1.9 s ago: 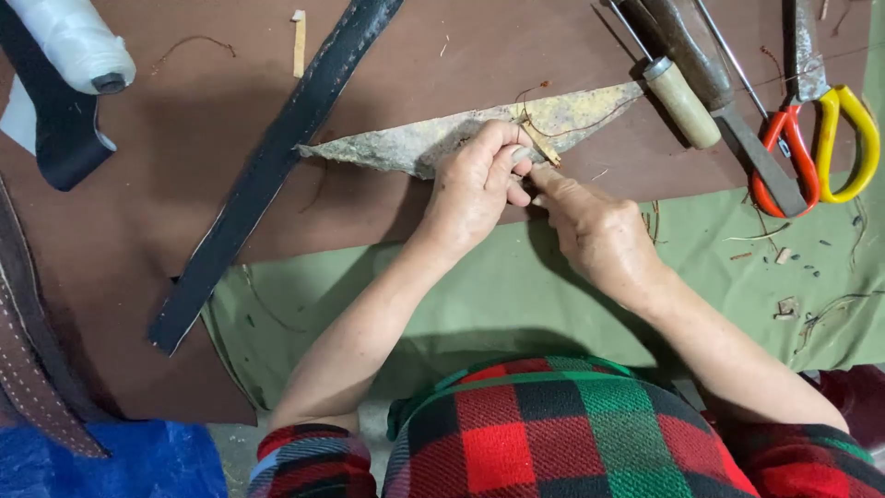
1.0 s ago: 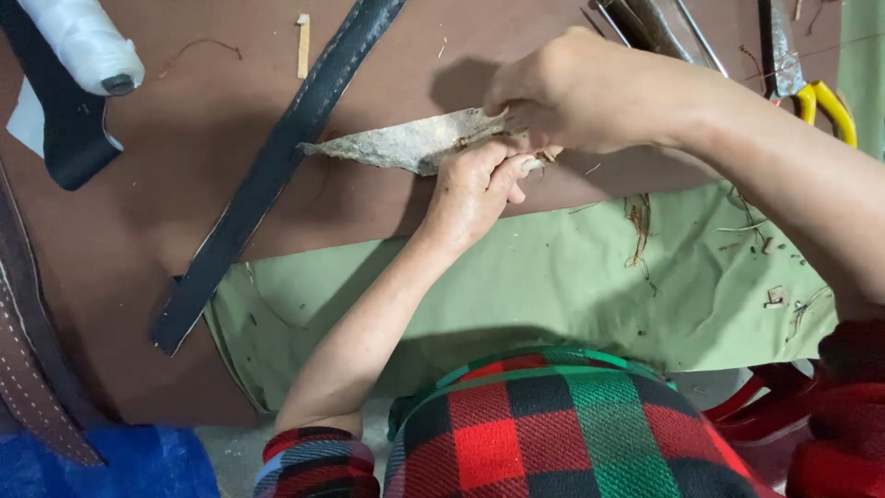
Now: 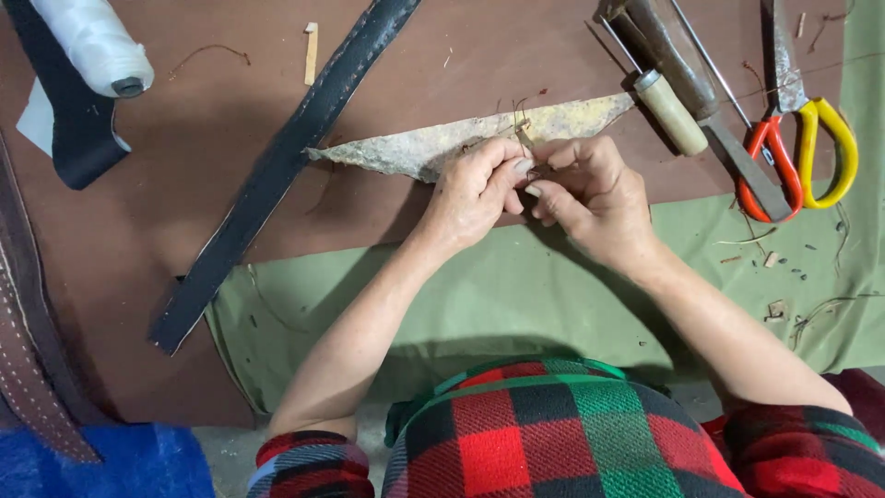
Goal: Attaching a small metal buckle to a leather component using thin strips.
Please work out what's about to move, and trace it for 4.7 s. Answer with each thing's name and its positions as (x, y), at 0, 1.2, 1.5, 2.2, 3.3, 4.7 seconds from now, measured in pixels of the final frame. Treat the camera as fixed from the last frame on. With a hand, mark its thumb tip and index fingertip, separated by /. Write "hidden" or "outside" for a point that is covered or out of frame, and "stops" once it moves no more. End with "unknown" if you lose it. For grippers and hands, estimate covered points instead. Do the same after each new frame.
left hand: (519, 159)/(526, 168) (511, 178)/(512, 168) (510, 169)/(514, 160) (513, 167)/(513, 157) stops
right hand: (536, 186)/(553, 162) (541, 181)/(534, 172) (540, 182)/(537, 176) (537, 181)/(543, 165) (542, 178)/(540, 184) (545, 173)/(544, 160)

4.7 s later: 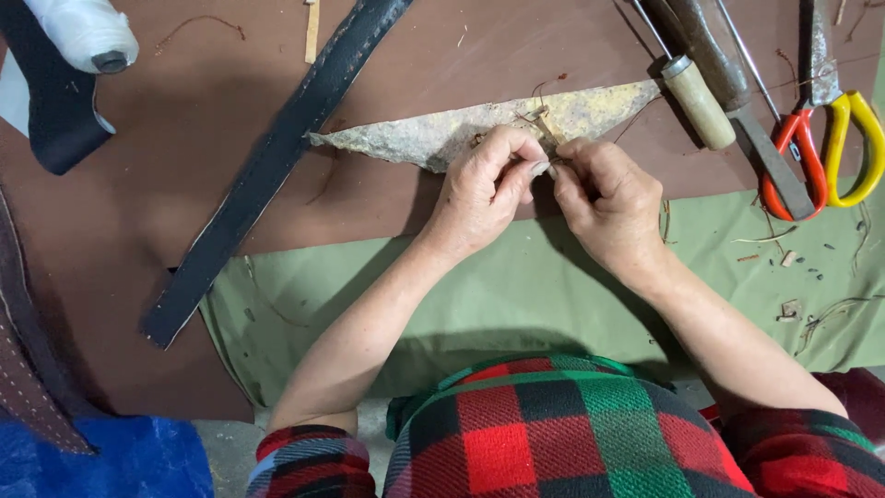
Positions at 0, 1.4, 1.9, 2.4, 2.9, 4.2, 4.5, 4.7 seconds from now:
left hand: (536, 158)/(537, 156) (548, 166)/(557, 158) (529, 152)/(527, 154) (510, 149)/(516, 145) (513, 147)/(516, 146) (516, 150)/(526, 143) stops
right hand: (562, 165)/(562, 152) (559, 168)/(560, 175) (603, 207)/(604, 197) (602, 212)/(612, 201) (599, 199)/(614, 191) (575, 167)/(576, 155) (636, 176)/(641, 162) (594, 217)/(592, 187)

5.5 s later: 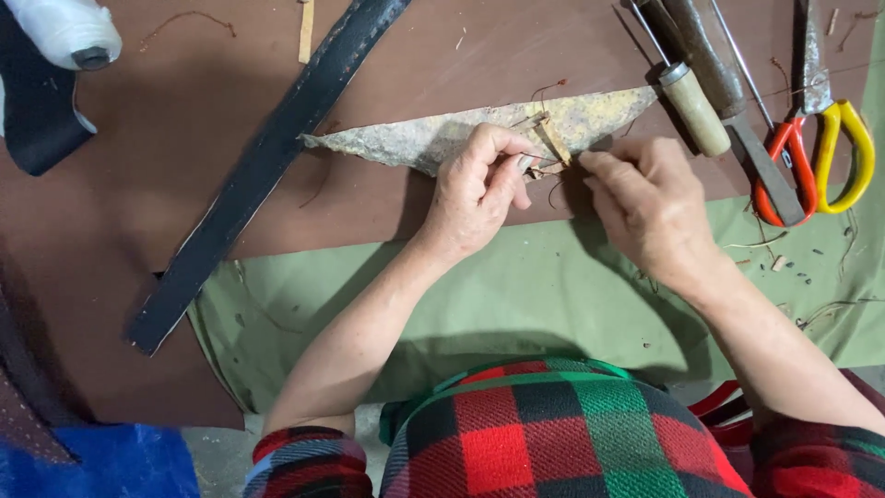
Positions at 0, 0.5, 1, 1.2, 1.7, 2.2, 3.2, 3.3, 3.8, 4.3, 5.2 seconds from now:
triangular mottled hide piece: (470, 127) (470, 127) (470, 127) (470, 127) (470, 127) (473, 112) (493, 89) (492, 87) (485, 83) stops
small wooden strips laced with brown cord: (543, 149) (543, 152) (547, 163) (544, 157) (545, 152) (540, 136) (543, 116) (543, 114) (538, 115) stops
awl with pale wooden handle: (682, 90) (682, 90) (682, 90) (682, 90) (682, 90) (682, 90) (718, 34) (722, 23) (688, 69) (699, 54) (699, 54)
chisel with dark wooden handle: (730, 108) (730, 108) (730, 108) (730, 108) (730, 108) (730, 108) (763, 14) (779, 11) (764, 70) stops
left hand: (515, 158)/(526, 151) (513, 158)/(524, 159) (527, 166)/(533, 159) (524, 159)/(533, 153) (520, 156)/(528, 151) (518, 133)/(526, 128) (511, 113)/(519, 109) stops
right hand: (600, 177)/(589, 161) (637, 178)/(632, 176) (630, 150)/(627, 143) (642, 133)/(647, 121) (637, 155)/(638, 143) (543, 166)/(543, 159) (731, 63)/(732, 33) (725, 61)/(741, 18) (563, 146)/(573, 134) (600, 153)/(597, 149) (569, 147)/(562, 137)

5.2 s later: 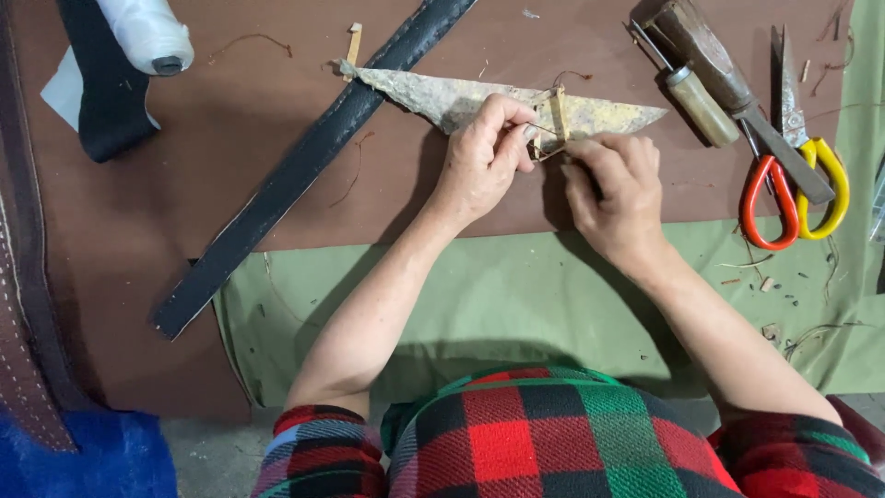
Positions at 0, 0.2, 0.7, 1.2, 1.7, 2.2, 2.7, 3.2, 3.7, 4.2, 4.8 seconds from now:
small wooden strips laced with brown cord: (546, 130) (544, 129) (544, 127) (546, 129) (550, 136) (549, 164) (556, 174) (582, 164) (586, 162) (595, 163) (586, 156)
left hand: (527, 127)/(535, 122) (527, 127)/(534, 122) (523, 125)/(529, 119) (517, 126)/(529, 115) (509, 124)/(514, 121) (528, 135)/(533, 135) (518, 132)/(523, 137) (550, 158)/(554, 167) (548, 162)/(568, 156) (572, 164)/(603, 137) (570, 161)/(592, 152)
right hand: (574, 163)/(568, 153) (556, 151)/(550, 151) (564, 160)/(556, 162) (565, 161)/(563, 159) (581, 179)/(578, 175) (626, 164)/(617, 175) (622, 139)/(610, 164) (654, 124)/(651, 161) (650, 123)/(646, 163) (615, 150)/(617, 141) (594, 168)/(605, 152)

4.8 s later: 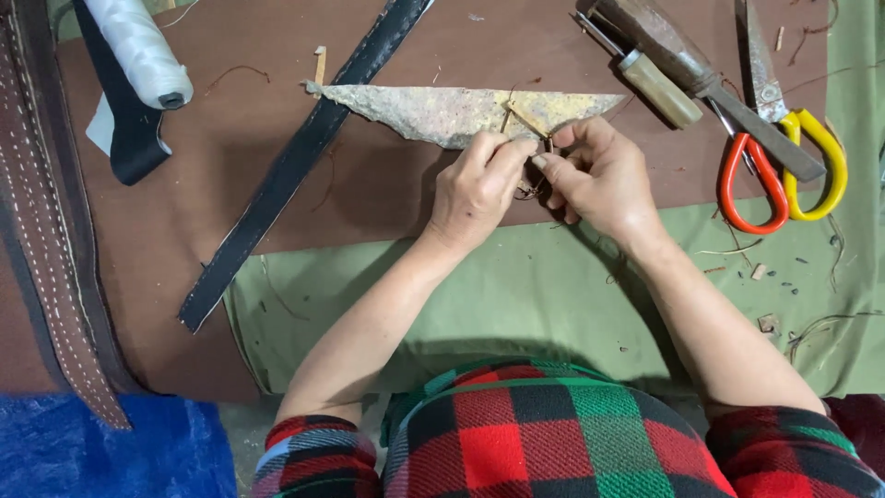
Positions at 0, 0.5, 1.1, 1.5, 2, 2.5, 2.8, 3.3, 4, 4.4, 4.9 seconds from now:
small wooden strips laced with brown cord: (532, 149) (526, 156) (521, 156) (520, 156) (524, 158) (529, 160) (531, 161) (530, 159) (526, 158) (524, 160) (516, 160)
left hand: (517, 156)/(533, 145) (504, 151)/(501, 134) (498, 151)/(505, 140) (498, 152)/(506, 143) (506, 150)/(502, 147) (506, 152)/(498, 148) (508, 151)/(498, 148) (507, 150)/(497, 147) (505, 151)/(495, 146) (506, 150)/(496, 146) (496, 149)/(492, 145)
right hand: (543, 161)/(555, 144) (532, 176)/(540, 158) (528, 164)/(531, 153) (525, 169)/(530, 157) (537, 170)/(540, 151) (564, 182)/(566, 173) (568, 175)/(572, 167) (559, 159)/(568, 142) (561, 152)/(562, 142) (552, 177)/(538, 160) (534, 171)/(535, 160)

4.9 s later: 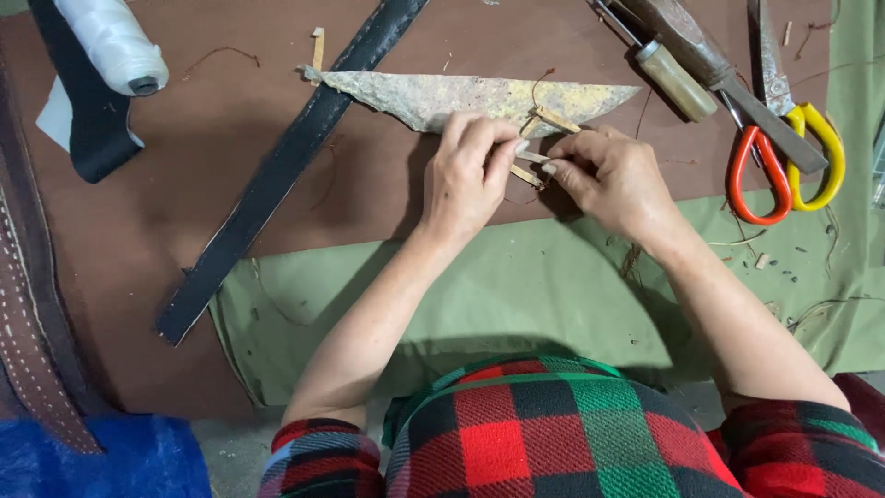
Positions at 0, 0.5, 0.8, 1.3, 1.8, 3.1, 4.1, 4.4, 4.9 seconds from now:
left hand: (517, 141)/(514, 136) (553, 188)/(541, 168) (528, 175)/(534, 166) (529, 167)/(548, 159) (535, 160)/(550, 152) (535, 167)/(549, 150) (530, 183)/(522, 156) (538, 178)/(536, 171) (532, 167)/(534, 173)
right hand: (553, 164)/(554, 152) (551, 157)/(557, 163) (585, 144)/(585, 150) (570, 165)/(569, 155) (563, 166)/(556, 159) (567, 158)/(567, 174) (560, 167)/(567, 170) (553, 170)/(563, 174) (557, 163)/(562, 169)

